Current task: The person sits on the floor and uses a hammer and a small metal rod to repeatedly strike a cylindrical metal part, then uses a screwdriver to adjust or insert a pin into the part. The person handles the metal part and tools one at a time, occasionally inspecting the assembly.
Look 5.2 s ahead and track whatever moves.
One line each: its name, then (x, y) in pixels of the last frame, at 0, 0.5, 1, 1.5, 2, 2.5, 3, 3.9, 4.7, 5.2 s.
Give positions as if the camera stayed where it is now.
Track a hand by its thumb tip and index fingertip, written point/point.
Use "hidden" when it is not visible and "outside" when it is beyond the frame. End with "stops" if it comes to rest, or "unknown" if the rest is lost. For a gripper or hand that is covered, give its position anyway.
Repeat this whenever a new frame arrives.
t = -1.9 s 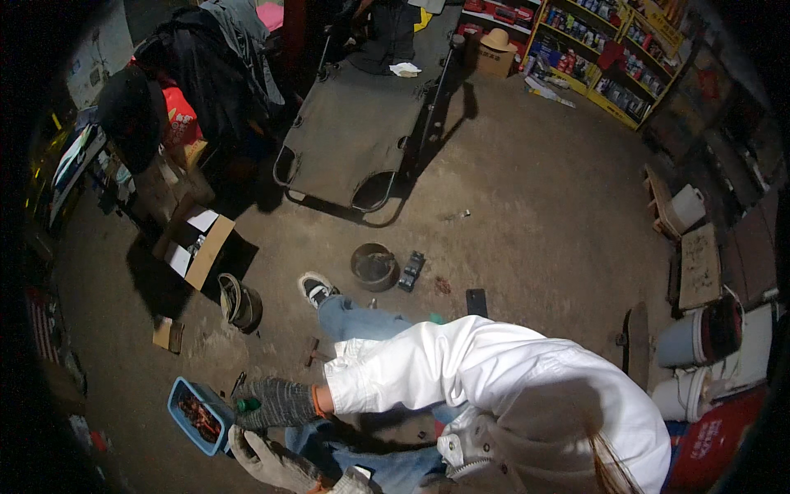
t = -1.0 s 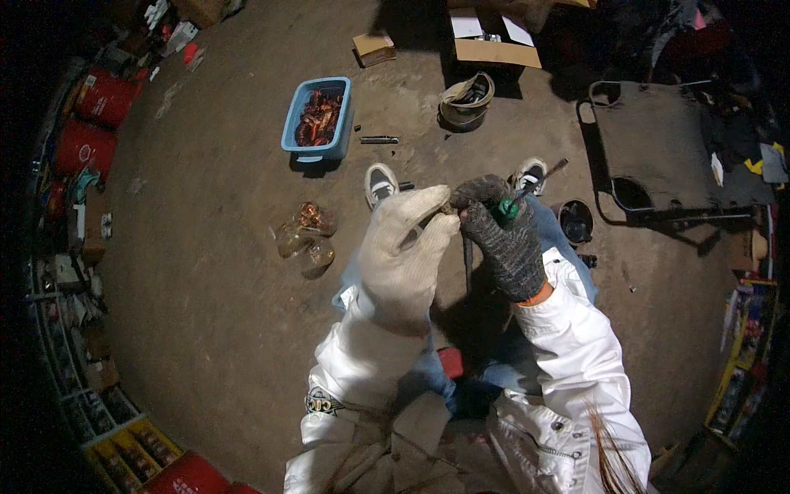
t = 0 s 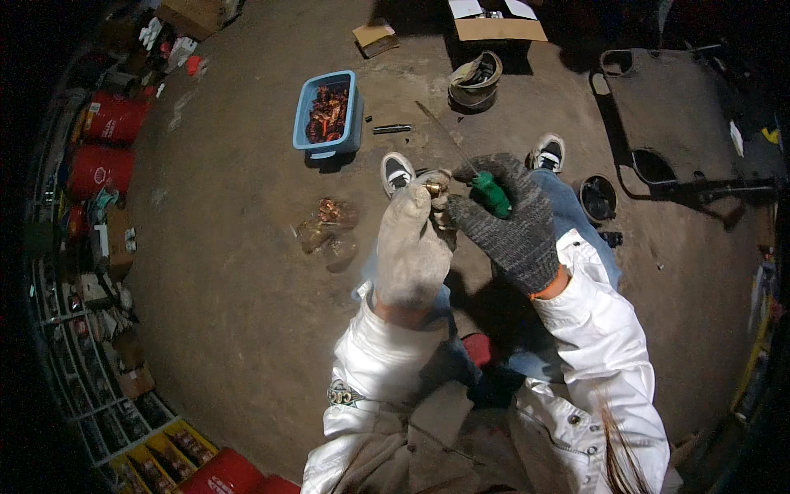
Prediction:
green-handled screwdriver: (473, 173) (483, 143) (431, 256) (352, 251) (286, 246) (291, 237) (294, 244) (291, 243) (282, 254) (283, 255)
rusty hammer: (501, 220) (501, 220) (501, 220) (501, 220) (491, 210) (485, 203) (483, 175) (474, 184) (497, 172) (480, 180)
small brass metal part: (436, 189) (421, 177) (454, 177) hidden hidden hidden hidden hidden (464, 158) (464, 158)
left hand: (405, 191)/(434, 180) (423, 188)/(435, 169) (436, 194)/(445, 188) (354, 231)/(333, 201) (287, 252)/(293, 254) (280, 249)/(292, 252) (283, 252)/(299, 253) (274, 253)/(287, 263) (273, 267)/(288, 269) (272, 267)/(288, 267)
right hand: (453, 208)/(465, 171) (476, 181)/(473, 160) (451, 200)/(454, 174) (479, 171)/(483, 167) (474, 171)/(483, 163) (484, 233)/(490, 235) (480, 211)/(487, 215) (478, 215)/(483, 214) (500, 202)/(503, 204) (484, 206)/(487, 213)

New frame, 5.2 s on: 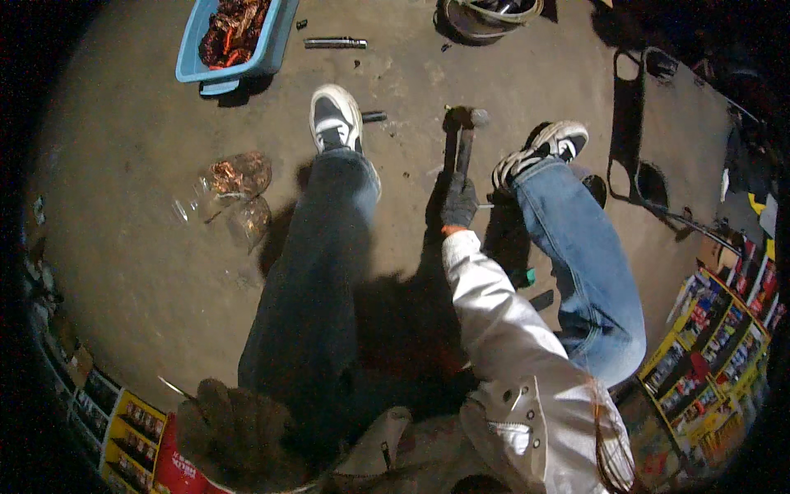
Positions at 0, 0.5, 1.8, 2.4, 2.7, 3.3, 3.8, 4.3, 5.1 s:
rusty hammer: (464, 151) (454, 144) (471, 147) (497, 142) (466, 138) (480, 131) (556, 128) (515, 132) (551, 135)
left hand: (182, 427)/(205, 427) (200, 430)/(223, 420) (249, 422)/(235, 401) (257, 426)/(232, 401) (265, 419)/(240, 396) (266, 418)/(241, 399) (263, 417)/(236, 399) (263, 419)/(244, 395) (283, 426)/(246, 403)
right hand: (453, 176)/(453, 182) (447, 163)/(452, 172) (460, 176)/(457, 183) (466, 171)/(468, 178) (459, 162)/(453, 177) (471, 165)/(473, 167) (508, 160)/(515, 158) (496, 164)/(495, 169) (504, 168)/(507, 166)

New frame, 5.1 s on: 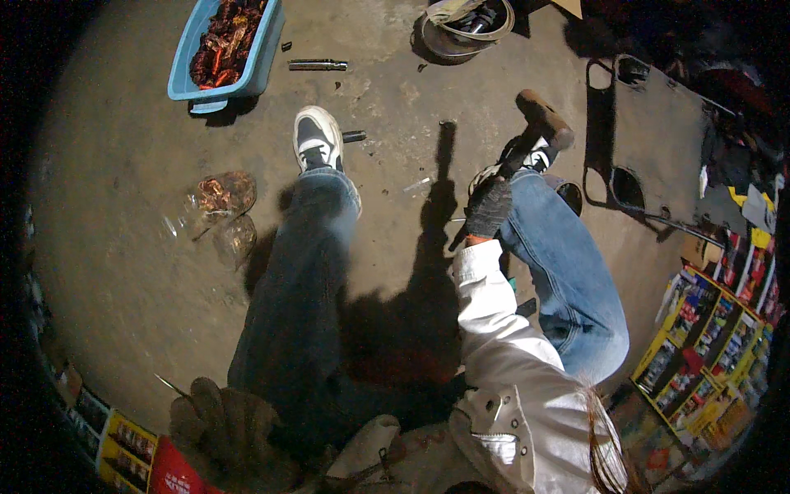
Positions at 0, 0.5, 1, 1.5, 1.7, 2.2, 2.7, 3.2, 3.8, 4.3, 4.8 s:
green-handled screwdriver: (176, 389) (178, 387) (179, 386) (178, 382) (177, 382) (179, 380) hidden hidden outside (601, 400) (577, 422)
rusty hammer: (525, 147) (482, 142) (447, 158) (451, 195) (448, 196) (481, 271) outside stops
small brass metal part: (440, 118) (440, 118) (440, 118) (440, 118) (440, 118) (438, 134) (435, 157) (531, 440) (487, 483) (497, 419) (528, 413)
left hand: (274, 430)/(237, 407) (183, 419)/(201, 423) (180, 427)/(203, 444) (174, 399)/(203, 419) (170, 402)/(200, 424) (164, 405)/(173, 383) (274, 426)/(282, 396) (507, 470)/(523, 464) outside/(485, 458) (479, 435)/(491, 422) (496, 436)/(524, 417)
right hand: (480, 182)/(483, 180) (460, 177)/(464, 178) (436, 189)/(443, 186) (434, 204)/(424, 213) (425, 209)/(427, 222) (437, 116)/(443, 107) (443, 172)/(436, 144) (537, 461)/(535, 415) (479, 437)/(490, 401) (563, 440)/(554, 401) (541, 439)/(570, 411)

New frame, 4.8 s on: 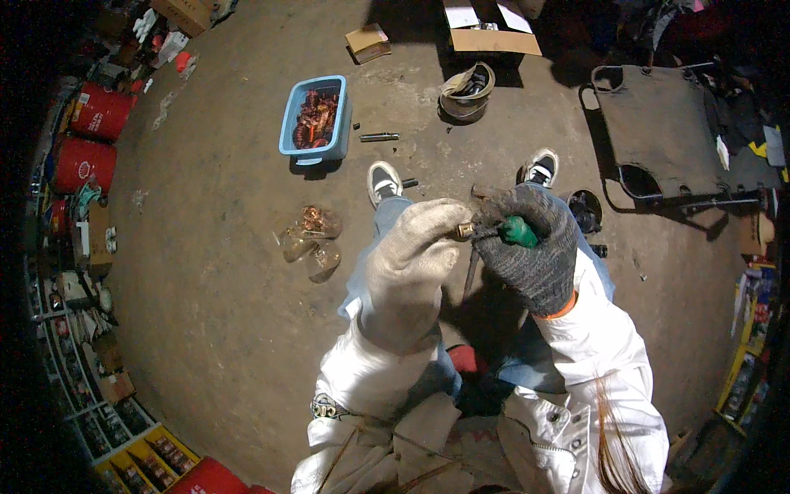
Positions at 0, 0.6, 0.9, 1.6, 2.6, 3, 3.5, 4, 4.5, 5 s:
green-handled screwdriver: (500, 231) (499, 244) (478, 254) (490, 212) (448, 232) (446, 226) (423, 221) (421, 219) (425, 215) (456, 224)
small brass metal part: (464, 230) (457, 236) (458, 240) (460, 249) (370, 214) (374, 207) (375, 197) (372, 199) (373, 199) (363, 196)
left hand: (447, 246)/(453, 219) (444, 245)/(460, 217) (450, 247)/(460, 216) (464, 262)/(464, 232) (358, 224)/(376, 195) (378, 218)/(389, 193) (376, 212)/(377, 185) (371, 208)/(372, 191) (379, 210)/(384, 190) (369, 206)/(374, 188)
right hand: (476, 244)/(478, 210) (475, 257)/(477, 206) (468, 271)/(462, 224) (457, 257)/(450, 224) (476, 249)/(458, 221) (471, 244)/(452, 212) (451, 266)/(428, 218) (449, 249)/(431, 213) (463, 246)/(436, 209) (468, 236)/(453, 212)

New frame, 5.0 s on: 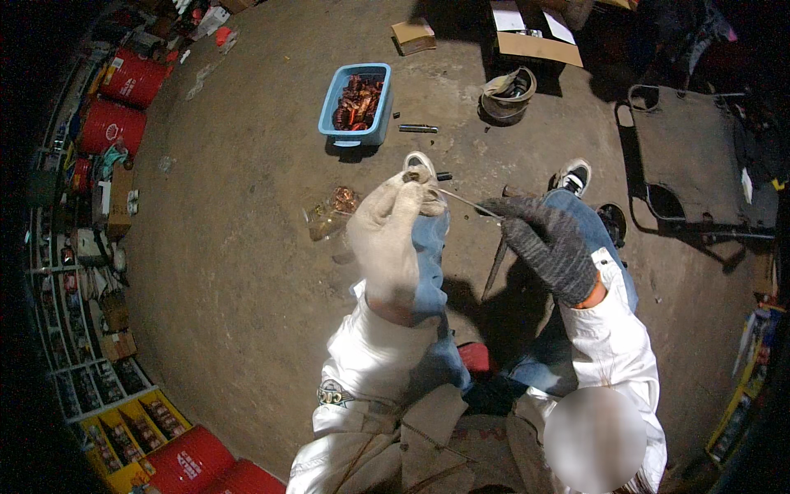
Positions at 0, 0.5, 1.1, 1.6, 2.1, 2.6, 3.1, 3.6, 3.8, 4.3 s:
green-handled screwdriver: (496, 216) (507, 188) (521, 187) (513, 190) (517, 190) (515, 189) (535, 204) (565, 190) (574, 170) (561, 164)
small brass metal part: (411, 177) (443, 189) (483, 206) (495, 215) (494, 217) (496, 216) (512, 215) hidden hidden hidden
left hand: (416, 188)/(422, 171) (479, 222)/(487, 198) (478, 222)/(481, 200) (485, 233)/(495, 215) (491, 234)/(495, 217) (488, 230)/(492, 208) (504, 226)/(506, 206) (516, 195)/(524, 194) (538, 186)/(537, 181) (523, 170)/(527, 176)
right hand: (506, 228)/(494, 204) (491, 216)/(504, 195) (500, 217)/(502, 188) (500, 223)/(491, 210) (499, 227)/(486, 214) (503, 216)/(486, 212) (511, 214)/(511, 212) (542, 195)/(543, 196) (546, 207)/(543, 182) (537, 190)/(534, 179)

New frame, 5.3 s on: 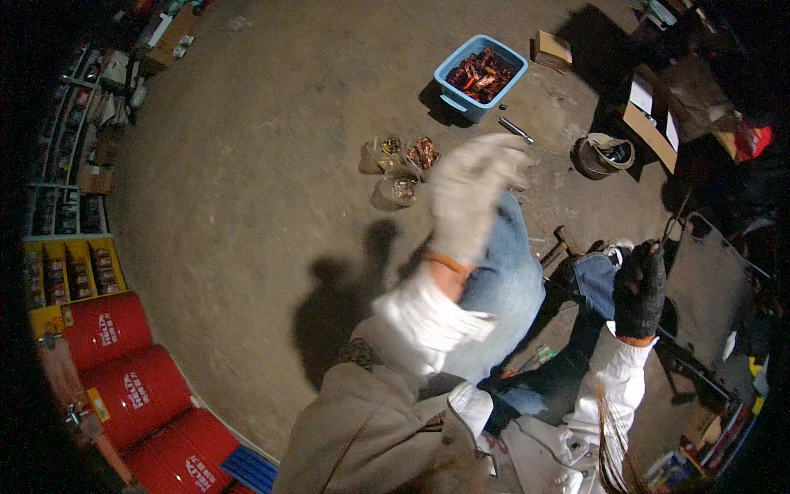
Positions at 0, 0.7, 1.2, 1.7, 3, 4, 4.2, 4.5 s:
green-handled screwdriver: (663, 241) (658, 269) (654, 264) (631, 240) (481, 199) (457, 132) (453, 131) (417, 138)
rusty hammer: (554, 251) (554, 251) (554, 251) (554, 251) (547, 260) (540, 242) (550, 213) (613, 182)
left hand: (510, 164)/(515, 148) (378, 157)/(370, 149) (374, 158)/(370, 150) (399, 151)/(408, 140) (461, 136)/(493, 146) (464, 146)/(489, 151) (458, 146)/(483, 154) (410, 154)/(449, 156)
right hand: (652, 248)/(641, 260) (634, 289)/(636, 279) (631, 279)/(632, 274) (640, 248)/(619, 240) (516, 284)/(524, 289) (534, 259)/(517, 267) (530, 237)/(529, 241) (574, 206)/(565, 210)

